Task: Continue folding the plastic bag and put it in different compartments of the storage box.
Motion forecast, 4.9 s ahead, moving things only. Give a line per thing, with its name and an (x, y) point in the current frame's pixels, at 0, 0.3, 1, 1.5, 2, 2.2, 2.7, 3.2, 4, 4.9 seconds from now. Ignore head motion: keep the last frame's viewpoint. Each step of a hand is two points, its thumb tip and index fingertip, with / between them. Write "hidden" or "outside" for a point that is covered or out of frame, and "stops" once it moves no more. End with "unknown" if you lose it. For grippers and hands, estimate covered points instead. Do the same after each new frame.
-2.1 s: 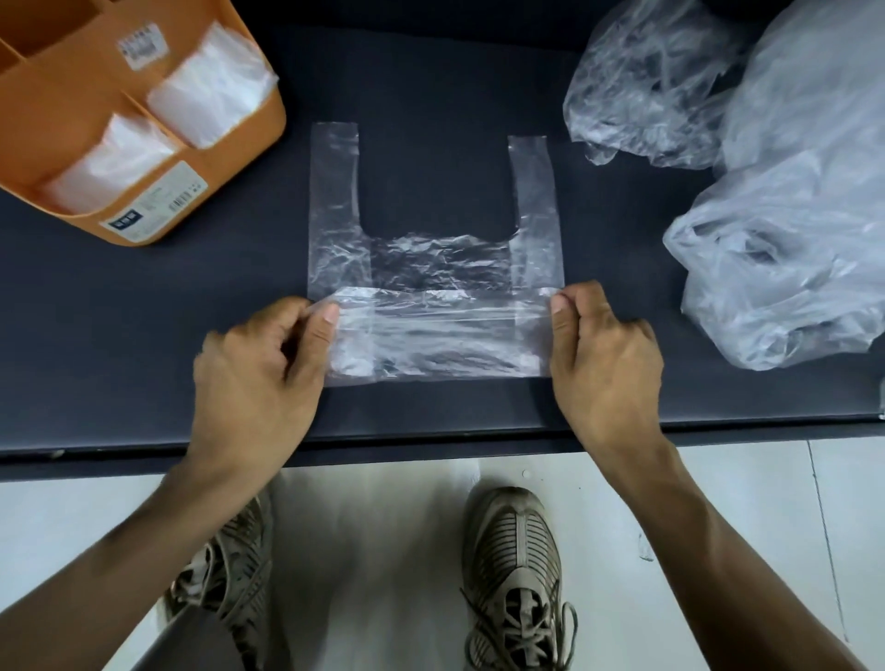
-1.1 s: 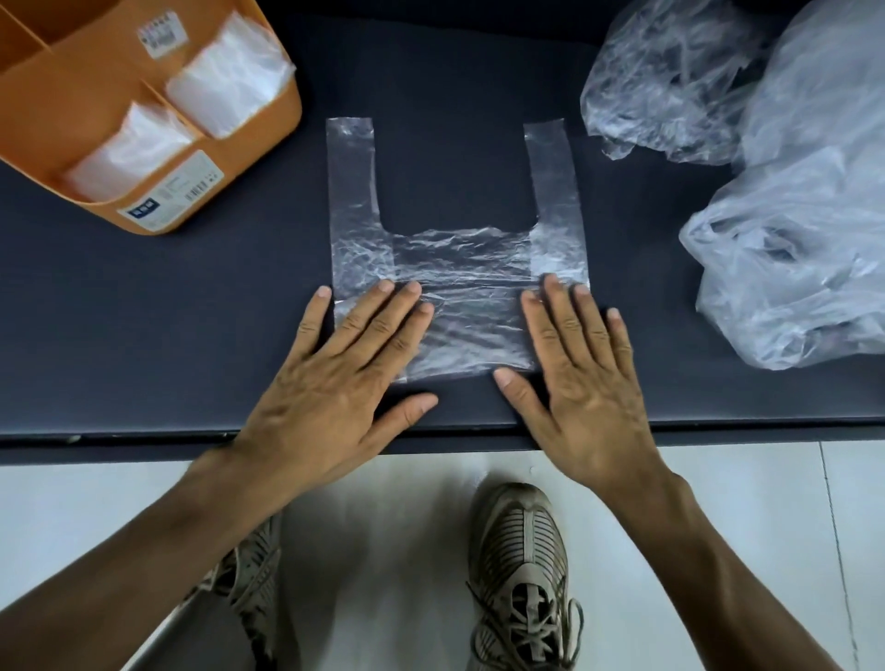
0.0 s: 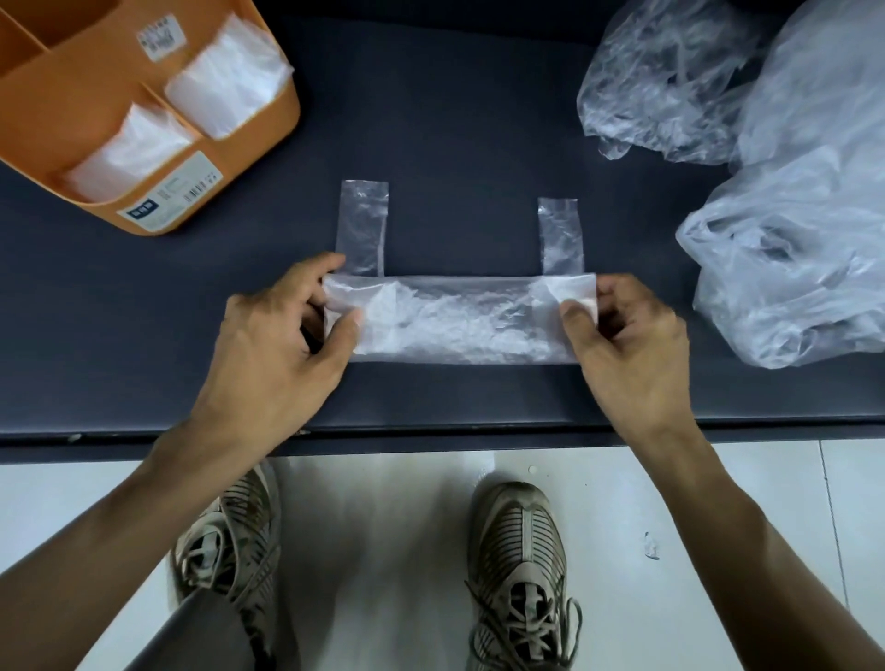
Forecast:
clear plastic bag: (460, 317) (459, 317) (469, 325) (465, 334) (459, 295) (446, 297) (432, 335) (493, 256) (449, 267) (423, 243)
left hand: (361, 310)/(333, 252) (414, 356)/(413, 281) (370, 333)/(379, 296) (378, 343)/(371, 304) (349, 255)/(340, 233) (359, 279)/(319, 244) (357, 294)/(349, 260) (404, 340)/(417, 318) (437, 362)/(442, 341) (407, 290)/(407, 283)
right hand: (576, 302)/(587, 298) (492, 338)/(507, 278) (539, 373)/(553, 309) (575, 350)/(563, 317) (582, 277)/(586, 290) (556, 292)/(577, 270) (526, 364)/(524, 338) (635, 251)/(612, 190) (483, 365)/(485, 364) (463, 352)/(454, 298)

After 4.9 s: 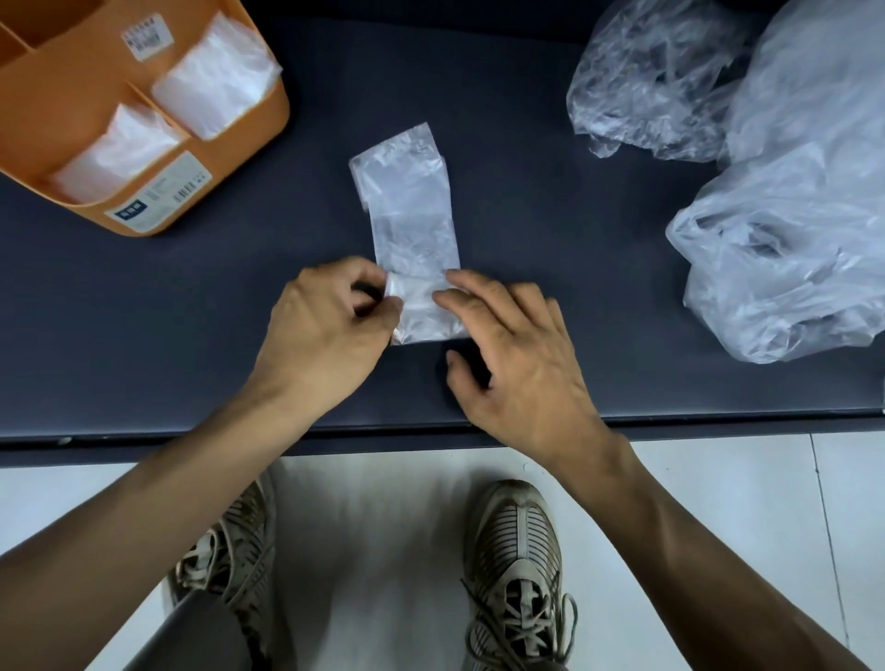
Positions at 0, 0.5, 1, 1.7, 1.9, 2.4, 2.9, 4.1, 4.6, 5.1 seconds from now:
clear plastic bag: (413, 242) (416, 239) (418, 263) (415, 282) (415, 281) (420, 283) (428, 281) (433, 262) (421, 253) (300, 198)
orange storage box: (118, 82) (118, 82) (118, 82) (118, 82) (118, 82) (118, 82) (118, 82) (118, 82) (112, 74) (287, 121)
left hand: (399, 289)/(398, 282) (383, 315)/(390, 278) (398, 314)/(392, 312) (344, 283)/(371, 235) (346, 279)/(359, 266) (409, 259)/(407, 241) (415, 258)/(426, 266) (417, 239)/(411, 235) (146, 219)/(137, 204) (275, 277)/(237, 233)
right hand: (455, 350)/(446, 297) (450, 335)/(448, 283) (457, 318)/(459, 285) (466, 316)/(441, 285) (464, 315)/(436, 281) (450, 312)/(432, 285) (458, 347)/(437, 305) (443, 248)/(444, 242) (439, 240)/(449, 249) (306, 175)/(326, 182)

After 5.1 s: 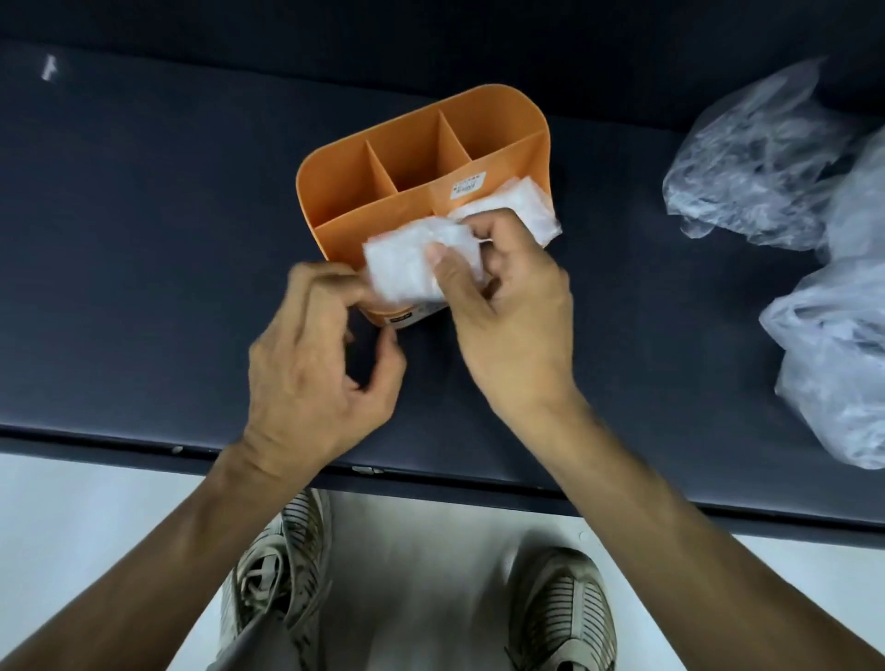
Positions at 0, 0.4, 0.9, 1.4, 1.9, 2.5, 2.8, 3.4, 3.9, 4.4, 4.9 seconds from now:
clear plastic bag: (419, 259) (418, 260) (264, 221) stops
orange storage box: (426, 198) (434, 196) (407, 189) (262, 147) (276, 153) stops
clear plastic bag: (834, 360) (834, 360) (834, 360) (834, 360) (834, 360) (651, 397) (623, 411) (576, 431) (533, 393) (535, 451) (594, 397)
left hand: (388, 327)/(367, 287) (402, 332)/(408, 278) (369, 316)/(362, 300) (360, 303)/(371, 270) (548, 400)/(550, 360) (583, 437)/(578, 274) (546, 350)/(556, 358) (574, 359)/(573, 326) (444, 247)/(452, 273) (566, 306)/(551, 306) (450, 377)/(475, 339)
right hand: (434, 243)/(448, 250) (446, 263)/(442, 237) (458, 320)/(417, 238) (527, 350)/(503, 298) (809, 420)/outside (673, 376)/(631, 408) (746, 344)/(656, 355) (657, 384)/(638, 335) (704, 406)/(673, 373) (605, 321)/(595, 334) (691, 370)/(716, 347)

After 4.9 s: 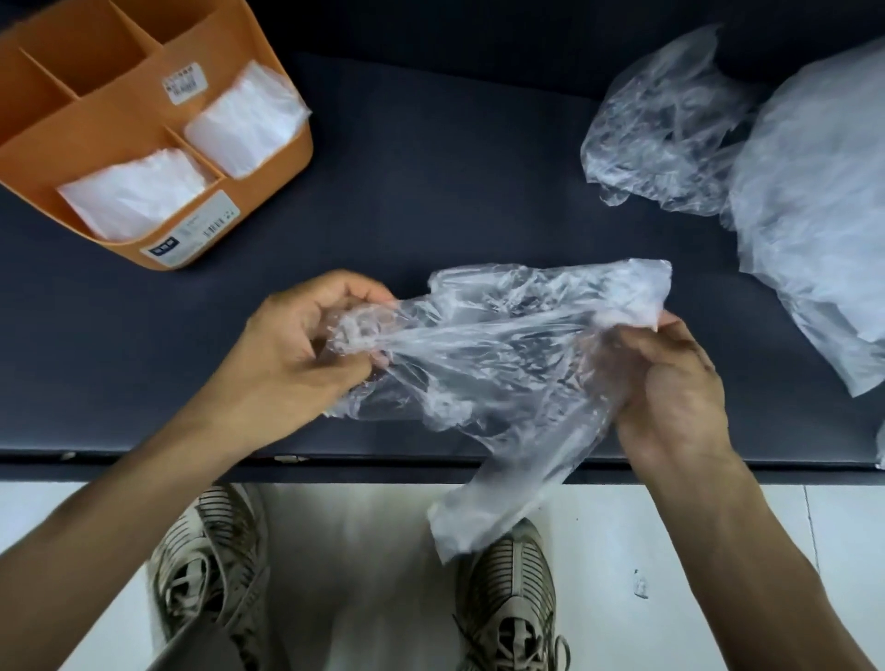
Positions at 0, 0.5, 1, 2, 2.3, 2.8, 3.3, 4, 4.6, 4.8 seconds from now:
clear plastic bag: (512, 367) (502, 399) (475, 399) (525, 396) (524, 396) (519, 398) (537, 380) (446, 410) (463, 376) (484, 361)
left hand: (372, 356)/(392, 315) (357, 352)/(421, 333) (336, 343)/(352, 311) (371, 331)/(376, 305) (379, 335)/(382, 309) (387, 333)/(382, 313) (360, 280)/(356, 266) (455, 275)/(441, 294) (399, 227)/(402, 235) (436, 261)/(426, 240)
right hand: (609, 335)/(629, 311) (542, 323)/(537, 303) (585, 319)/(573, 296) (631, 242)/(602, 278) (568, 269)/(571, 283) (571, 261)/(570, 278) (645, 233)/(642, 249) (518, 277)/(510, 285) (594, 316)/(588, 342) (613, 311)/(600, 329)

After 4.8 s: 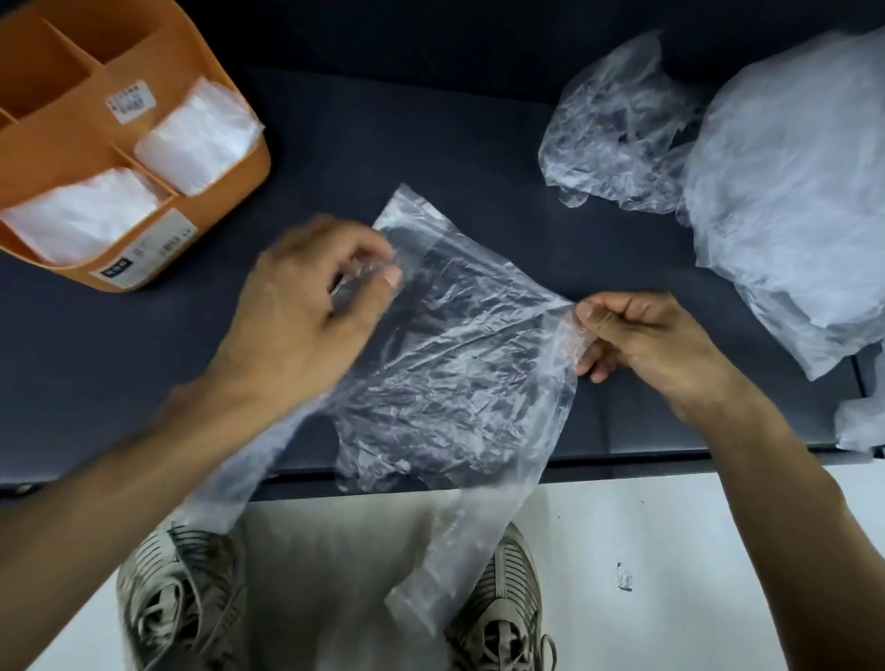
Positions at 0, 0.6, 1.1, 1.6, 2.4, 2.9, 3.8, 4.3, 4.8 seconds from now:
clear plastic bag: (449, 367) (448, 331) (496, 309) (511, 284) (495, 312) (466, 358) (439, 243) (441, 261) (437, 267)
left hand: (395, 270)/(385, 250) (413, 364)/(407, 294) (413, 369)/(397, 322) (329, 371)/(339, 361) (383, 427)/(381, 387) (333, 349)/(329, 305) (372, 309)/(382, 302) (346, 284)/(340, 304) (340, 281)/(334, 293)
right hand: (576, 310)/(565, 328) (585, 331)/(583, 337) (645, 327)/(653, 334) (647, 338)/(652, 348) (520, 428)/(529, 416) (526, 411)/(522, 403) (478, 372)/(478, 321) (541, 319)/(532, 330) (550, 294)/(551, 316)

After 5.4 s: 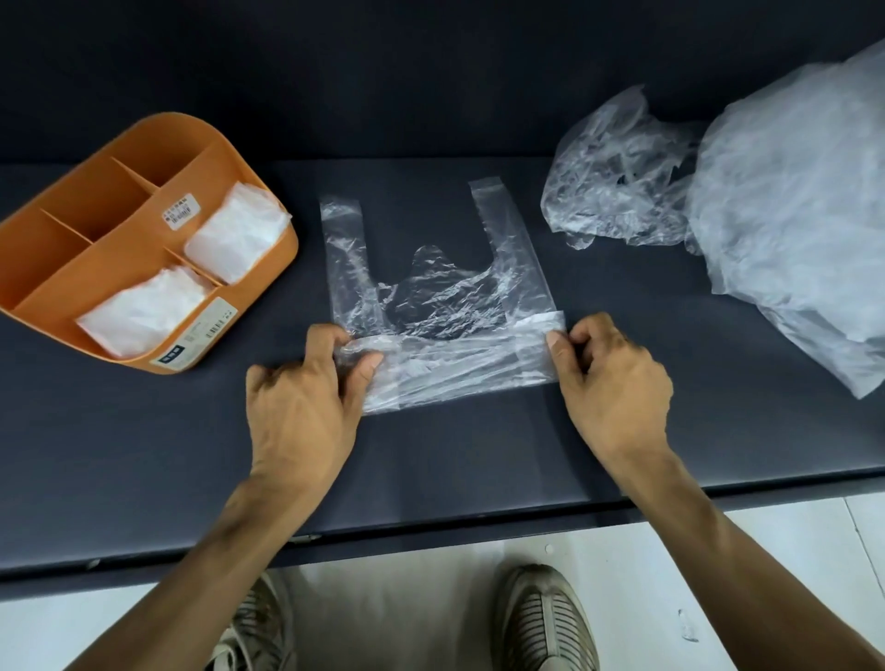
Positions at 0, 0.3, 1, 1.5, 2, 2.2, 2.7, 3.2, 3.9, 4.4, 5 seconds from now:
clear plastic bag: (449, 325) (446, 322) (432, 340) (459, 355) (458, 360) (459, 356) (463, 379) (461, 390) (508, 309) (489, 399) (486, 401)
left hand: (377, 353)/(340, 349) (406, 384)/(381, 337) (372, 380)/(374, 365) (354, 366)/(354, 348) (397, 421)/(405, 343) (373, 390)/(392, 340) (379, 381)/(371, 336) (375, 376)/(362, 359) (385, 375)/(388, 377) (383, 444)/(390, 457) (385, 443)/(393, 450)
right hand: (553, 330)/(576, 351) (529, 352)/(535, 329) (542, 383)/(520, 355) (572, 347)/(577, 371) (499, 405)/(509, 334) (534, 395)/(530, 328) (575, 360)/(566, 341) (551, 371)/(566, 374) (624, 311)/(632, 235) (561, 291)/(573, 287) (585, 343)/(585, 302)

